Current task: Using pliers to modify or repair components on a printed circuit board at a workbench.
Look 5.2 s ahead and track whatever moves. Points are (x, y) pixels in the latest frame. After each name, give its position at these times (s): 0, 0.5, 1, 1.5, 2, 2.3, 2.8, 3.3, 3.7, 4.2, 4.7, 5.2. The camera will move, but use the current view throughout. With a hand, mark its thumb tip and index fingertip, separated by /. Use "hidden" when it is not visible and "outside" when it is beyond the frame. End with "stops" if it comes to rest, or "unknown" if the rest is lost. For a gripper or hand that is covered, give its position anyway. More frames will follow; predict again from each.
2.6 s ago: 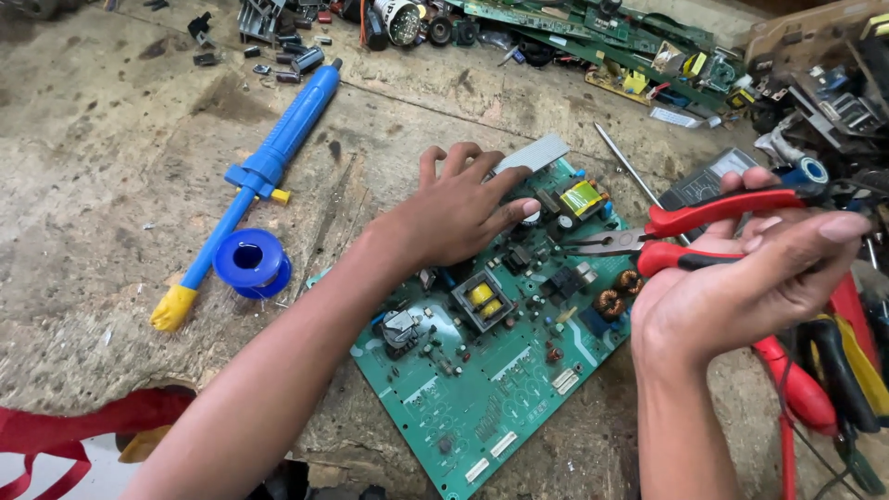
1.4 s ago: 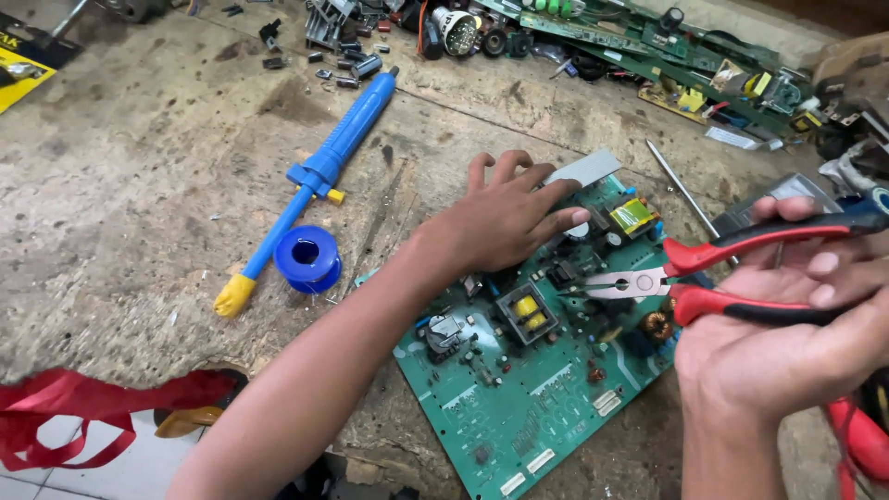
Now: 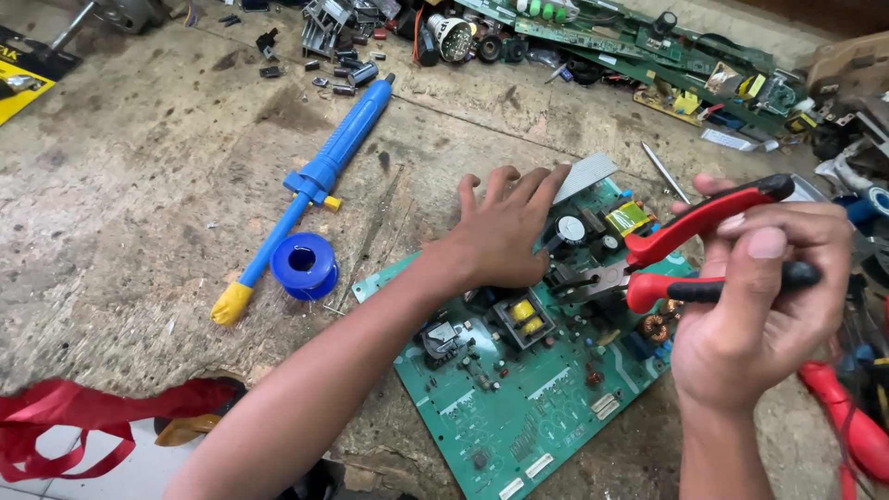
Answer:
red and black long-nose pliers: (653, 269) (654, 269) (654, 269) (681, 283) (717, 280) (737, 275) (798, 276) (791, 275) (781, 277) (774, 276) (778, 276) (802, 274)
left hand: (542, 258)/(568, 159) (551, 261)/(562, 158) (550, 256)/(567, 163) (534, 261)/(577, 167) (521, 260)/(575, 164) (555, 259)/(572, 167) (586, 279)/(627, 214) (603, 277)/(608, 273) (609, 279)/(613, 269) (602, 285)/(577, 292) (610, 293)/(580, 299) (616, 290)/(616, 269)
right hand: (769, 232)/(749, 236) (764, 233)/(745, 237) (771, 238)/(748, 237) (835, 256)/(805, 263) outside/(861, 273) outside/(884, 286) outside/(888, 279) (846, 242)/(836, 250) (845, 243)/(828, 243) (839, 243)/(824, 250) (837, 241)/(818, 249) (844, 247)/(817, 251)

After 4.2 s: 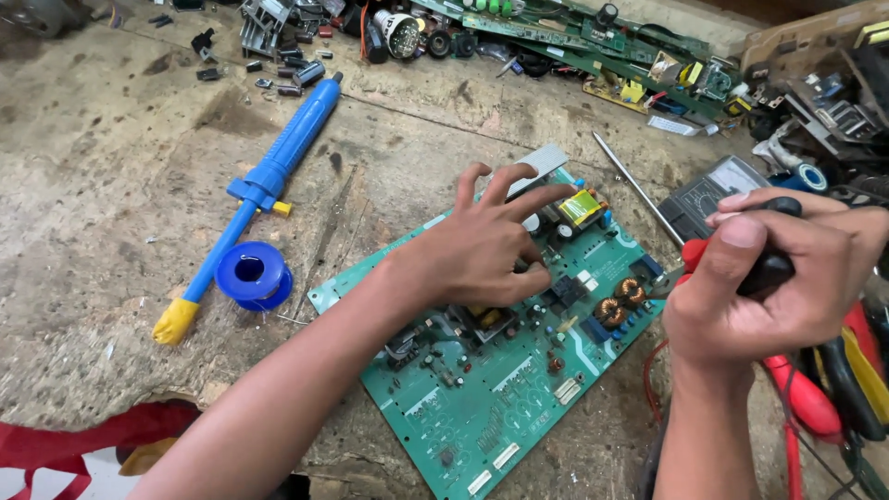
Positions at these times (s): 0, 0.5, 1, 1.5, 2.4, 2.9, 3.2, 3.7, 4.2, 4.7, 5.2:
red and black long-nose pliers: (699, 254) (703, 254) (724, 251) (722, 253) (737, 276) (713, 298) (671, 320) (599, 358) (530, 368) stops
left hand: (551, 274)/(531, 282) (559, 281)/(534, 289) (566, 278)/(567, 257) (573, 275)/(569, 252) (568, 271)/(569, 258) (560, 241)/(554, 236) (532, 213)/(530, 204) (525, 209)/(527, 189) (522, 210)/(526, 195) (522, 209)/(525, 179) (522, 210)/(526, 177)
right hand: (750, 219)/(742, 226) (748, 218)/(737, 226) (757, 223)/(738, 228) (771, 221)/(748, 231) (835, 266)/(773, 261) (834, 349)/(792, 268) unknown

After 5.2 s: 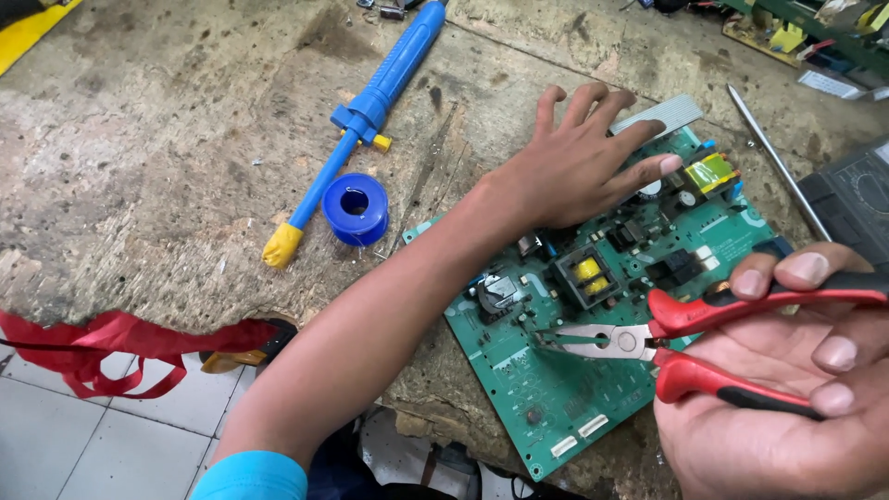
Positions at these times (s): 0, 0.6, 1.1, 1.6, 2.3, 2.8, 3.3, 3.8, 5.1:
red and black long-nose pliers: (679, 343) (670, 336) (679, 318) (676, 306) (683, 308) (674, 305) (689, 301) (673, 309) (685, 299)
right hand: (859, 369)/(819, 370) outside/(816, 393) outside/(825, 358) outside/(833, 304) outside/(843, 319) outside/(822, 294) outside/(849, 298) outside/(822, 328) outside/(843, 293)

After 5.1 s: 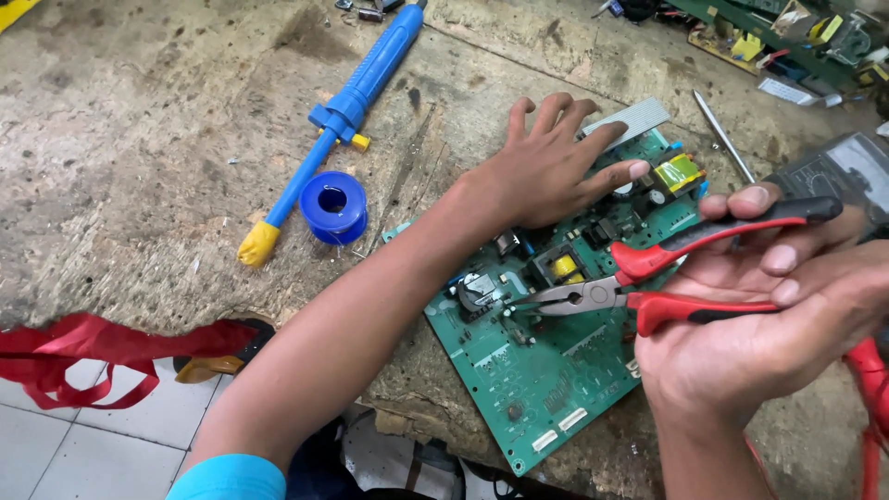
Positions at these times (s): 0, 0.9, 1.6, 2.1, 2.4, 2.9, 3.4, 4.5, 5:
red and black long-nose pliers: (649, 287) (688, 286) (673, 289) (672, 297) (673, 295) (702, 288) (730, 286) (684, 295) (683, 295)
right hand: (885, 278)/(791, 278) (888, 270)/(847, 301) outside/(819, 292) outside/(815, 294) outside/(822, 293) outside/(862, 299) outside outside/(828, 278) outside/(834, 314)

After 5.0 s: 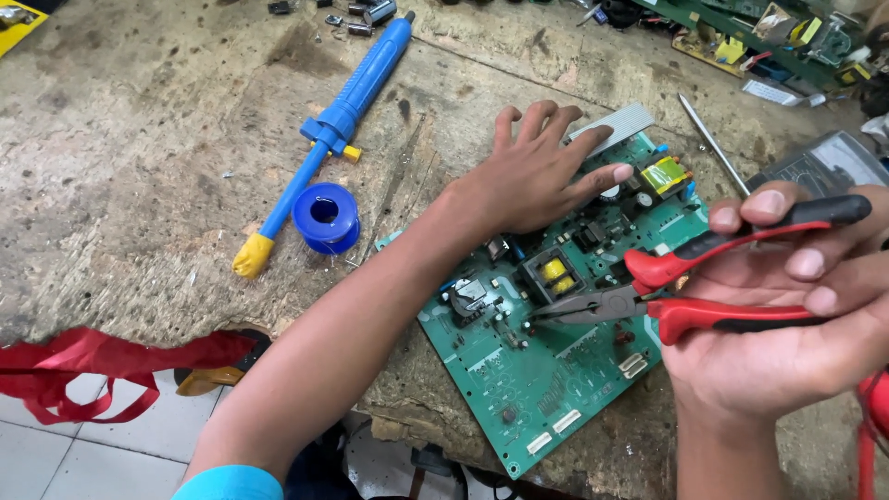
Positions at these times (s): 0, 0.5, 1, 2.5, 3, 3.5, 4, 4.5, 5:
red and black long-nose pliers: (664, 294) (656, 299) (655, 294) (649, 293) (660, 290) (724, 295) (631, 266) (431, 233) (385, 239)
left hand: (622, 173)/(609, 133) (623, 174)/(610, 134) (622, 174)/(609, 133) (623, 173)/(610, 134) (623, 171)/(611, 132) (595, 144)/(584, 109) (555, 115)/(543, 75) (543, 105)/(532, 69) (540, 105)/(530, 71)
right hand: (876, 281)/(807, 310) (885, 259)/(797, 304) (888, 264)/(802, 297) outside/(778, 270) (888, 253)/(810, 289) (885, 241)/(861, 227) (792, 192)/(767, 167) (557, 135)/(548, 210) (477, 177)/(496, 220)

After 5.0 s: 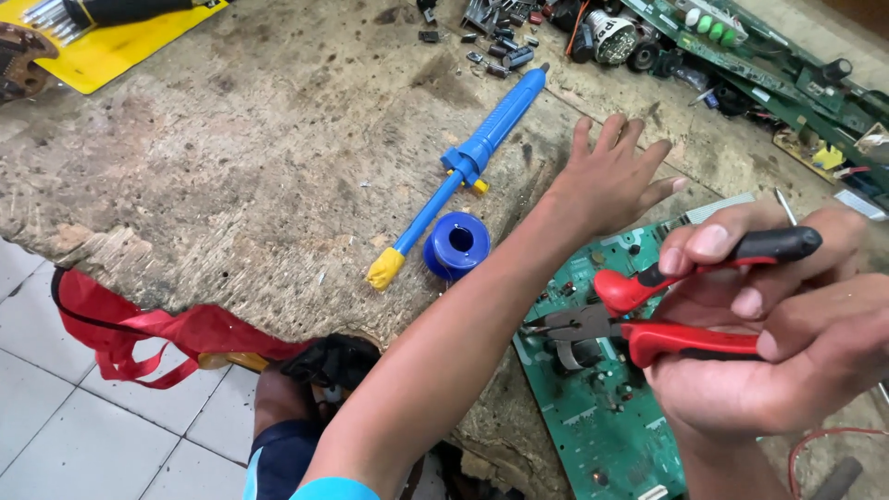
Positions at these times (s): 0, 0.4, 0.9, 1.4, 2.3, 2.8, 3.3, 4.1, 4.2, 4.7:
red and black long-nose pliers: (640, 314) (655, 314) (678, 311) (666, 299) (679, 299) (653, 299) (647, 295) (646, 285) (654, 275) (700, 300)
left hand: (682, 183)/(666, 146) (671, 177)/(659, 149) (674, 175)/(658, 147) (673, 180)/(659, 146) (672, 177)/(657, 144) (672, 175)/(657, 144) (669, 174)/(656, 146) (665, 166)/(652, 141) (667, 176)/(651, 138) (671, 169)/(653, 140)
right hand: (880, 317)/(753, 319) outside/(763, 298) outside/(821, 339) outside/(767, 301) outside/(794, 283) outside/(749, 315) outside/(754, 329) (849, 239)/(761, 228) (844, 217)/(754, 235) outside/(823, 309)

